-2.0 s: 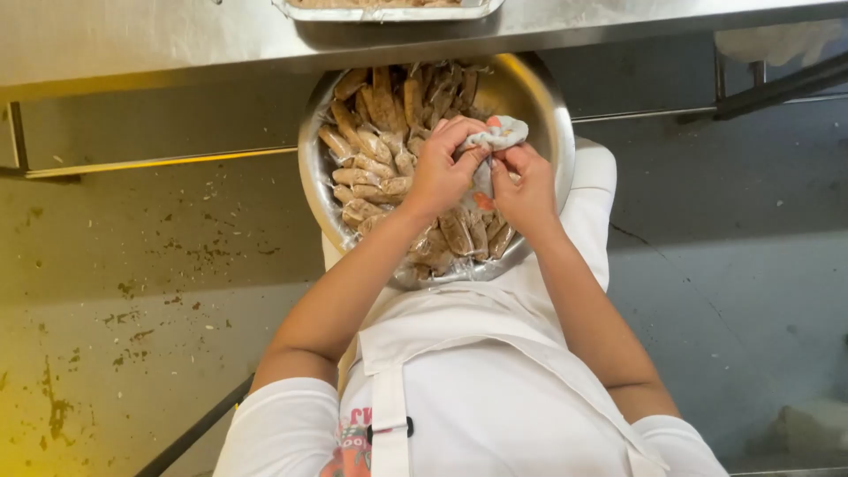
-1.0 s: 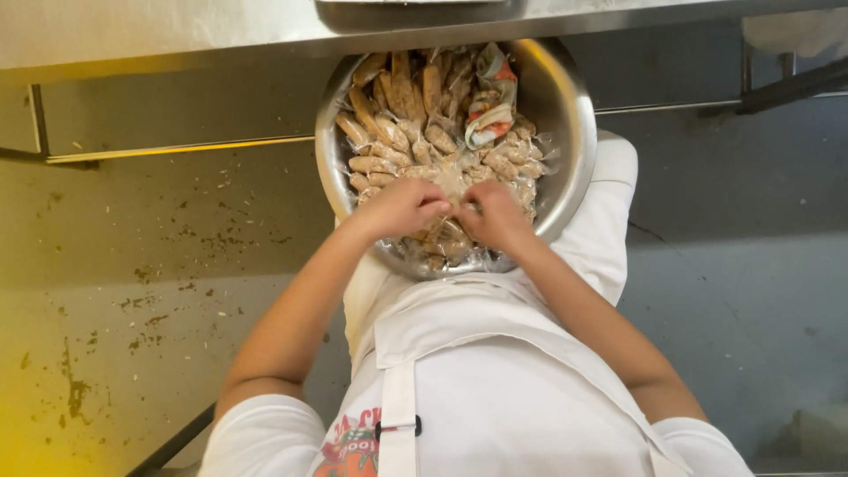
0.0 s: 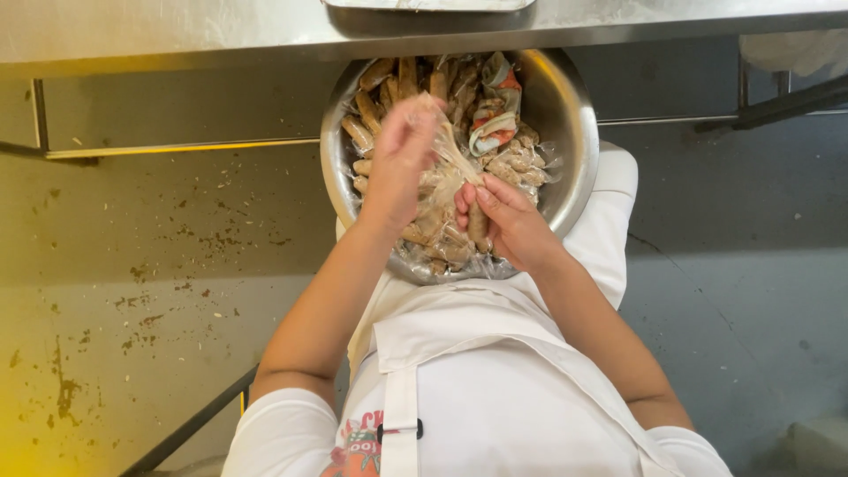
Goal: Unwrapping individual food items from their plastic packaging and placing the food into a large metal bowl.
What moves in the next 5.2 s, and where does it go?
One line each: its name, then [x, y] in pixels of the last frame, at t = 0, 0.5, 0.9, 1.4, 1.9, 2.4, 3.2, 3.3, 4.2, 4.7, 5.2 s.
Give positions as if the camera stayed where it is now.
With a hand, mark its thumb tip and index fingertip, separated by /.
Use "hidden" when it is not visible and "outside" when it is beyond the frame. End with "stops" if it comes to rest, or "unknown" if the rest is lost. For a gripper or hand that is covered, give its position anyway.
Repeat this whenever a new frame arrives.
white and orange patterned cloth: [496, 107] [496, 107] [496, 107] [496, 107] [496, 107] [496, 107] [496, 107] [496, 107] [532, 125] [483, 94] [448, 100]
plastic-wrapped sausage: [477, 220] [482, 210] [574, 166] [462, 142] [483, 195] [486, 203] [496, 197] [502, 197] [535, 177] [480, 122] hidden
left hand: [431, 105]/[445, 107] [474, 188]/[470, 178] outside [486, 175]/[495, 192] [480, 180]/[481, 171] [482, 186]/[482, 182] [491, 177]/[492, 174] [503, 183]/[500, 179] [517, 145]/[515, 125] [463, 98]/[466, 91] [369, 65]/[373, 29]
right hand: [480, 190]/[467, 202] [478, 188]/[477, 194] [572, 143]/[555, 153] [494, 128]/[487, 131] [477, 172]/[481, 164] [486, 179]/[483, 166] [515, 188]/[505, 178] [516, 184]/[513, 169] [542, 145]/[532, 146] [505, 124]/[497, 136] [461, 220]/[467, 213]

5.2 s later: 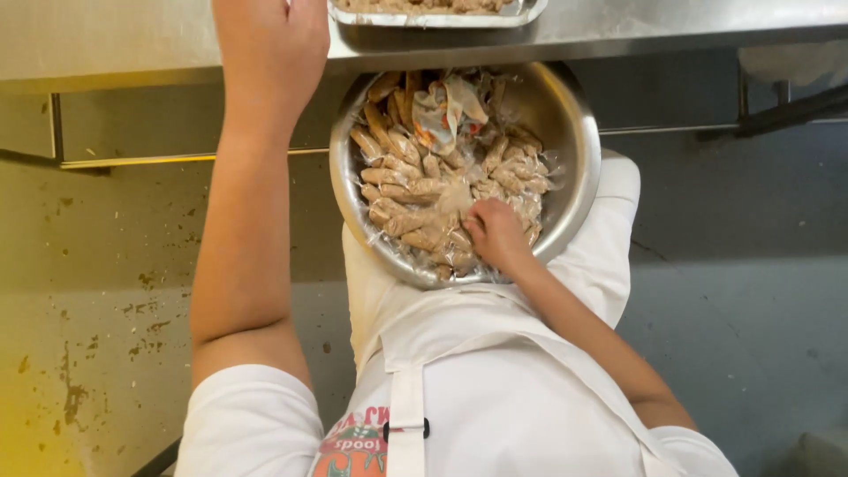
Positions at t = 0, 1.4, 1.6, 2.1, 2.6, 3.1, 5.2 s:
plastic-wrapped sausage: hidden [502, 235] [565, 212] [479, 168] [464, 195] [474, 206] hidden
left hand: [378, 77]/[381, 44] [496, 209]/[489, 202] [452, 83]/[452, 78] [462, 169]/[443, 117] [471, 157]/[479, 165] [468, 192]/[466, 189] unknown
right hand: [465, 226]/[470, 220] [503, 205]/[497, 212] [570, 189]/[553, 204] [484, 167]/[483, 175] [472, 181]/[475, 169] [479, 183]/[480, 172] [494, 207]/[506, 215]

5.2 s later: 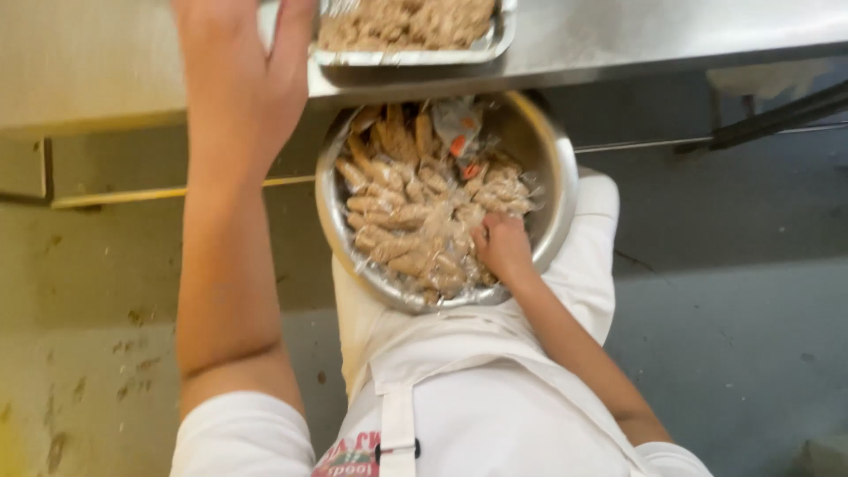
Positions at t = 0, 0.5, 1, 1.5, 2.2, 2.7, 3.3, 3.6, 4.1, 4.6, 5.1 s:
plastic-wrapped sausage: hidden [505, 181] [473, 210] [465, 212] [477, 216] [543, 199] [465, 205] [455, 215] [432, 209] [441, 211] [450, 212]
right hand: [476, 230]/[488, 238] [509, 186]/[499, 194] [477, 161]/[466, 160] [479, 166]/[461, 152] [473, 192]/[470, 211] [540, 183]/[530, 199] [472, 196]/[457, 206] [459, 216]/[445, 230] [449, 205]/[443, 209] [466, 184]/[458, 189] [463, 208]/[462, 198]

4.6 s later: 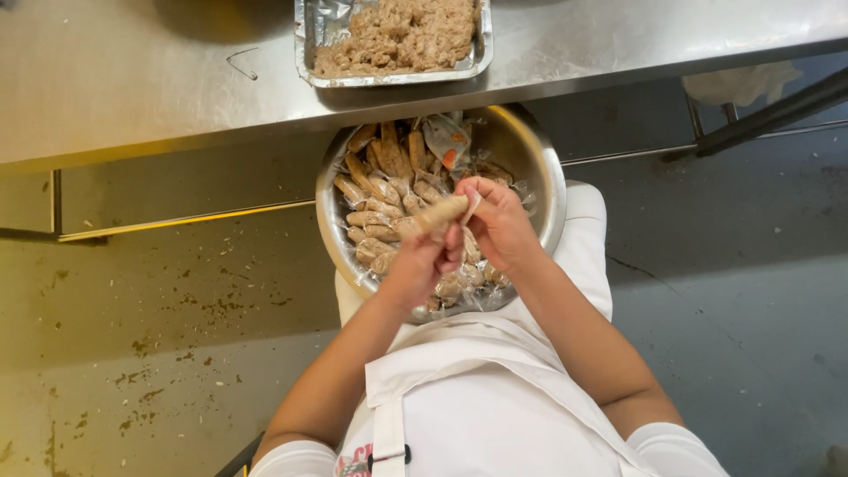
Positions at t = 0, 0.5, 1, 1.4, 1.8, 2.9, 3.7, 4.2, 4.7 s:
white and orange patterned cloth: [448, 140] [448, 140] [448, 140] [448, 140] [448, 140] [497, 181] [478, 167] stops
plastic-wrapped sausage: [439, 215] [448, 216] [450, 253] [451, 255] [472, 242] [488, 189] hidden hidden hidden
plastic-wrapped sausage: hidden hidden hidden hidden hidden hidden hidden [454, 235] [436, 264]
left hand: [440, 220]/[449, 245] [440, 209]/[446, 196] [447, 241]/[445, 237] [455, 243]/[461, 234] [469, 222]/[475, 218] [500, 156]/[506, 162] [417, 229]/[426, 195] [443, 184]/[461, 186] [414, 172]/[429, 180]
right hand: [461, 188]/[454, 193] [460, 212]/[459, 203] [456, 236]/[459, 223] [457, 242]/[456, 238] [475, 226]/[468, 212] [504, 192]/[498, 194] [432, 233]/[434, 236] [455, 211]/[441, 203] [440, 221]/[433, 229]

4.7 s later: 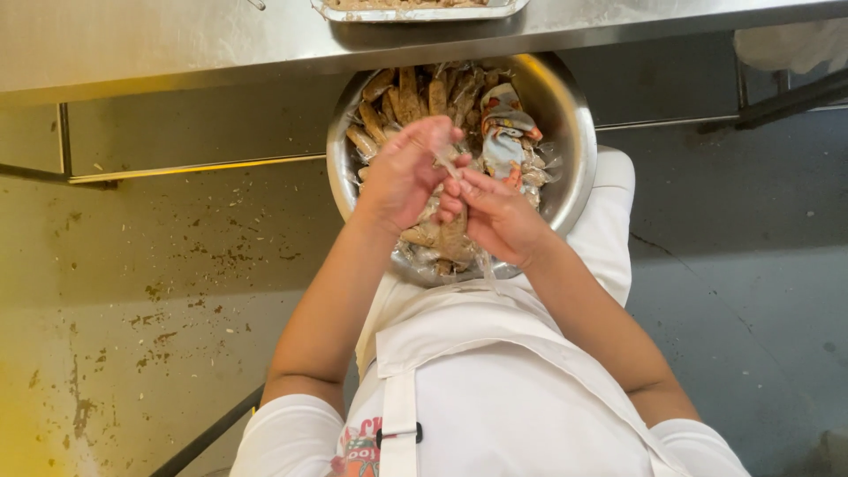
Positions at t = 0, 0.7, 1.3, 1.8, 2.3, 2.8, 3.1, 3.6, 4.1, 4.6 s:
bent wire pin: [254, 4] [254, 4] [254, 4] [254, 4] [254, 4] [342, 62] [402, 102] [316, 53] [239, 10] [239, 10]
plastic-wrapped sausage: [453, 228] [475, 217] [624, 177] [485, 181] [442, 197] [463, 184] [467, 166] [484, 180] [484, 207] [478, 217]
left hand: [437, 124]/[451, 134] [460, 197]/[469, 174] outside [484, 174]/[494, 197] [420, 130]/[423, 133] [285, 57]/[258, 16] [376, 113]/[387, 106] [286, 3]/outside [484, 202]/[486, 189] [479, 199]/[479, 195]
right hand: [461, 182]/[453, 190] [463, 188]/[456, 201] [628, 159]/[609, 171] [475, 154]/[483, 151] [431, 195]/[429, 197] [485, 156]/[480, 163] [495, 149]/[486, 152] [505, 164]/[498, 165] [501, 193]/[501, 189] [491, 199]/[505, 188]

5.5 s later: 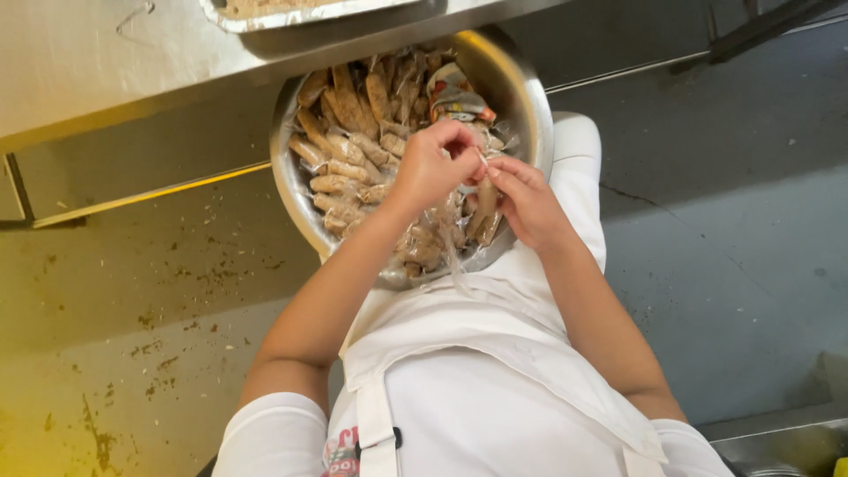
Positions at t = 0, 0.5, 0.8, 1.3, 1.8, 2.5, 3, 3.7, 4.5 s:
white and orange patterned cloth: [457, 98] [475, 158] [417, 120] [430, 145] [389, 142] stops
plastic-wrapped sausage: [485, 201] [464, 159] [407, 120] [427, 153] [383, 133] hidden hidden hidden hidden
plastic-wrapped sausage: hidden hidden hidden hidden hidden hidden hidden [432, 204] [524, 167]
left hand: [481, 152]/[482, 148] [477, 146]/[474, 128] [425, 110]/[428, 117] [446, 148]/[445, 123] [400, 129]/[392, 112] [417, 208]/[421, 153] [433, 211]/[434, 207] [378, 165]/[393, 142] outside
right hand: [488, 169]/[478, 168] [488, 144]/[478, 144] [456, 137]/[448, 140] [451, 150]/[444, 158] [431, 161]/[423, 172] [448, 146]/[441, 165] [487, 149]/[470, 146] [428, 183]/[420, 199] [518, 140]/[505, 163]

